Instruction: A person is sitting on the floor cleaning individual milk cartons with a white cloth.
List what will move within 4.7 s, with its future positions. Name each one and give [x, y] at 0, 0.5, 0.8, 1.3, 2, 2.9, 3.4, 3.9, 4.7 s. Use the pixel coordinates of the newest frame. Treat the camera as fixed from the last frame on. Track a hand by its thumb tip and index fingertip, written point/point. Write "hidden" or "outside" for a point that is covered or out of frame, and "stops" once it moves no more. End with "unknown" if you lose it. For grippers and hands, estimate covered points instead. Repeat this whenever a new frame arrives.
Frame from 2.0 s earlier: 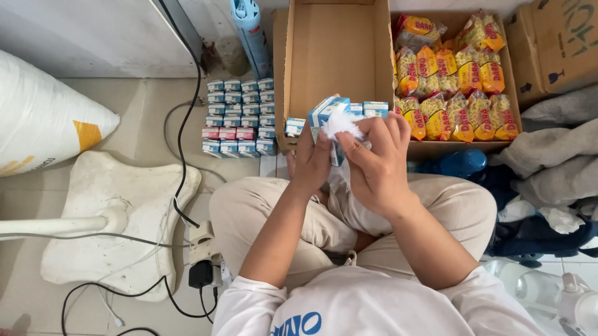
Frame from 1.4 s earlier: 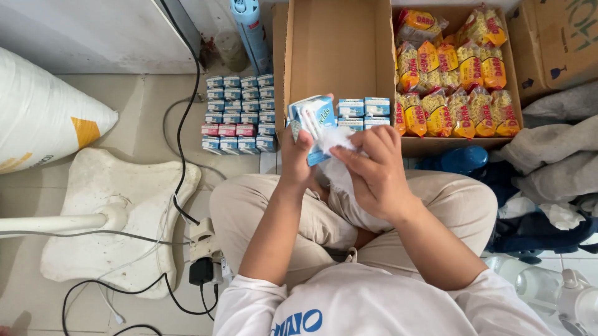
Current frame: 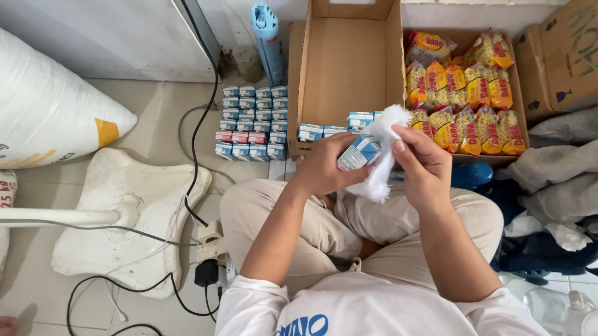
white fluffy cloth: [383, 154] [338, 130] [350, 120] [378, 118] [363, 140] [366, 171] [361, 173] [358, 157] [331, 122]
small blue milk carton: [359, 154] [343, 161] [335, 140] [340, 139] [341, 152] [373, 135] [357, 139] [333, 134] hidden
left hand: [373, 168]/[372, 149] [356, 178]/[353, 159] [350, 153]/[347, 134] [354, 159]/[353, 135] [363, 167]/[352, 134] [374, 154]/[357, 121] [359, 161]/[345, 124] [361, 143]/[321, 114] [294, 110]/[333, 94]
right hand: [396, 143]/[394, 129] [364, 167]/[354, 143] [375, 146]/[375, 135] [406, 137]/[415, 116] [368, 144]/[358, 121] [379, 132]/[365, 124] [373, 142]/[365, 135] [363, 141]/[368, 134] [316, 162]/[322, 115]

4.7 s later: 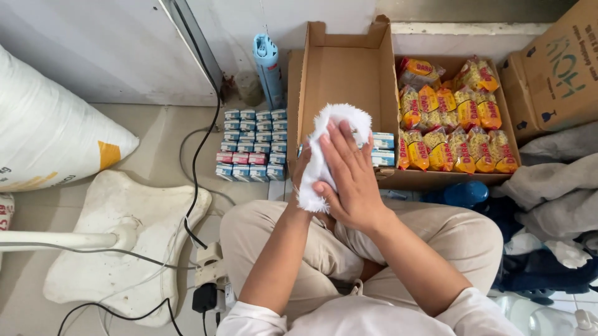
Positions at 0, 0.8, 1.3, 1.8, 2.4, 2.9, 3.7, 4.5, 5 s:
white fluffy cloth: [329, 145] [341, 165] [340, 171] [345, 161] [351, 159] [366, 153] [362, 154] [352, 190] [453, 167]
small blue milk carton: hidden [308, 142] [322, 144] [323, 150] [332, 164] [334, 164] [334, 162] [337, 157] [307, 124]
left hand: [294, 134]/[330, 118] [280, 147]/[313, 110] [309, 133]/[323, 116] [306, 134]/[323, 116] [315, 144]/[338, 139] [319, 143]/[338, 134] [324, 145]/[339, 130] [332, 148]/[324, 118] [306, 122]/[296, 104]
right hand: [316, 182]/[321, 138] [333, 196]/[328, 172] [339, 193]/[333, 159] [340, 192]/[330, 162] [358, 173]/[348, 158] [368, 154]/[369, 144] [370, 153]/[357, 149] [360, 173]/[364, 152] [482, 153]/[496, 127]

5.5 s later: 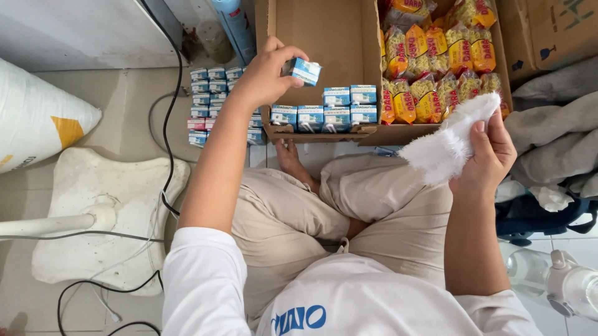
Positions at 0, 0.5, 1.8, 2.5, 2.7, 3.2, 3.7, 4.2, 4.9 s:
white fluffy cloth: [448, 142] [442, 144] [434, 144] [423, 135] [425, 131] [448, 132] [453, 129] [387, 128] [328, 155]
small blue milk carton: [305, 72] [303, 82] hidden [312, 96] stops
small blue milk carton: [247, 138] [247, 138] [247, 138] [247, 138] [247, 138] [254, 138] [223, 126] [211, 222] [283, 219]
left hand: [302, 83]/[307, 62] [286, 83]/[315, 66] [351, 90]/[343, 76] [218, 97]/[217, 97] [236, 153]/[238, 133] [248, 142]/[254, 126] [236, 137]/[226, 120] [221, 144]/[273, 124] [264, 128]/[298, 125]
right hand: [477, 122]/[489, 104] [468, 125]/[479, 108] [457, 125]/[466, 108] [451, 125]/[461, 102] [457, 125]/[462, 111] [489, 124]/[479, 135] [456, 136]/[451, 127] [348, 167]/[341, 142] [313, 202]/[310, 163]

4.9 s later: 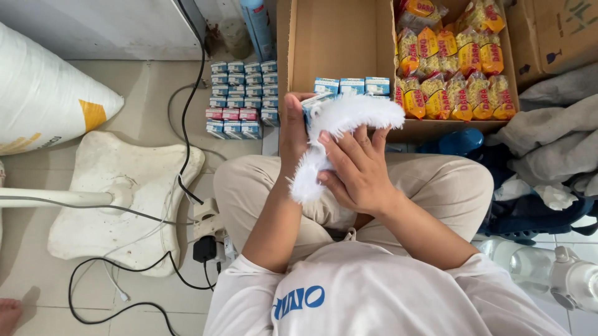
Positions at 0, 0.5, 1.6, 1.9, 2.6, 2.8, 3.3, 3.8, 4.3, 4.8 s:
white fluffy cloth: [338, 129] [349, 111] [362, 119] [363, 104] [360, 103] [365, 92] [360, 88] [353, 103] [363, 101] [354, 110]
small blue milk carton: [315, 108] [326, 90] [344, 91] [334, 106] [327, 98] [332, 92] stops
left hand: [282, 99]/[312, 102] [305, 73]/[333, 81] [317, 72]/[343, 80] [319, 75]/[342, 81] [299, 78]/[330, 80] [314, 78]/[337, 86] [317, 91]/[338, 88] [302, 78]/[330, 82] [309, 86]/[329, 87] [307, 86]/[327, 83]
right hand: [322, 174]/[321, 136] [325, 161]/[333, 116] [340, 168]/[345, 127] [338, 150]/[345, 108] [342, 151]/[337, 112] [337, 143]/[343, 92] [333, 139]/[337, 94] [321, 157]/[328, 109] [330, 154]/[334, 107] [324, 167]/[332, 113]

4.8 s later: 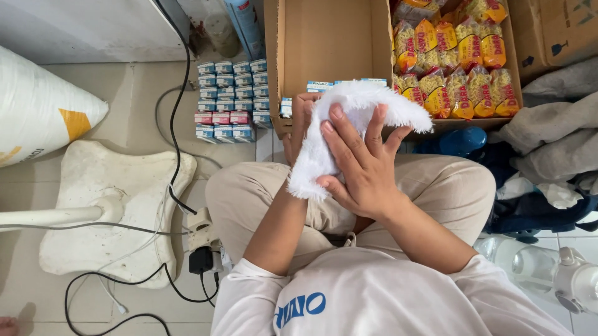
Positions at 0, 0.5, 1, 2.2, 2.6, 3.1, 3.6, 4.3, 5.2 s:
white fluffy cloth: [348, 121] [347, 138] [340, 141] [365, 138] [365, 131] [371, 126] [362, 150] [360, 133] [360, 149]
small blue milk carton: [322, 102] [327, 103] [317, 108] [318, 117] [316, 113] [316, 112] [322, 106] [333, 106] [329, 114]
left hand: [295, 99]/[318, 92] [290, 100]/[315, 90] [282, 109]/[303, 93] [290, 136]/[297, 103] [292, 135]/[294, 101] [270, 111]/[294, 90] [279, 111]/[294, 90] [308, 114]/[321, 102] [305, 100]/[318, 93]
right hand: [318, 183]/[324, 125] [320, 200]/[329, 143] [313, 199]/[323, 147] [352, 164]/[346, 150] [352, 154]/[340, 142] [376, 147]/[374, 125] [354, 174]/[361, 165] [331, 181]/[334, 166] [335, 187]/[345, 177]

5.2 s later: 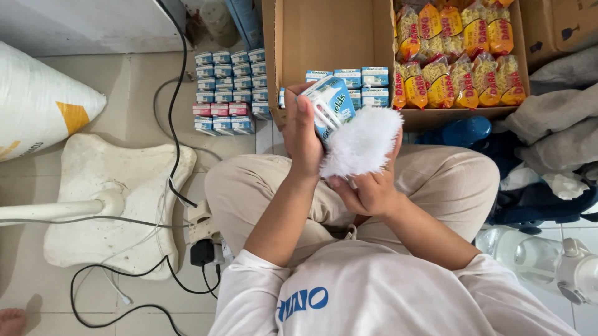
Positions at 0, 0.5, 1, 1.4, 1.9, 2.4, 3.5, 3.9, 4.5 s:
white fluffy cloth: [361, 142] [361, 116] [364, 97] [355, 120] [346, 121] [337, 110] [355, 102] [350, 113] [342, 118]
small blue milk carton: [328, 105] [328, 113] [330, 121] [318, 106] [318, 106] [307, 93] [332, 121] [327, 122] [319, 121]
left hand: [302, 92]/[317, 84] [323, 92]/[326, 89] [299, 99]/[325, 88] [282, 83]/[319, 60] [286, 85]/[321, 66] [271, 62]/[320, 51] [305, 76]/[328, 77] [303, 87]/[333, 83] [301, 84]/[325, 74]
right hand: [336, 181]/[345, 170] [341, 166]/[347, 138] [344, 167]/[350, 114] [361, 154]/[363, 159] [346, 163]/[335, 139] [350, 150]/[329, 124] [349, 140]/[337, 112] [349, 149]/[337, 121] [343, 148]/[332, 122]

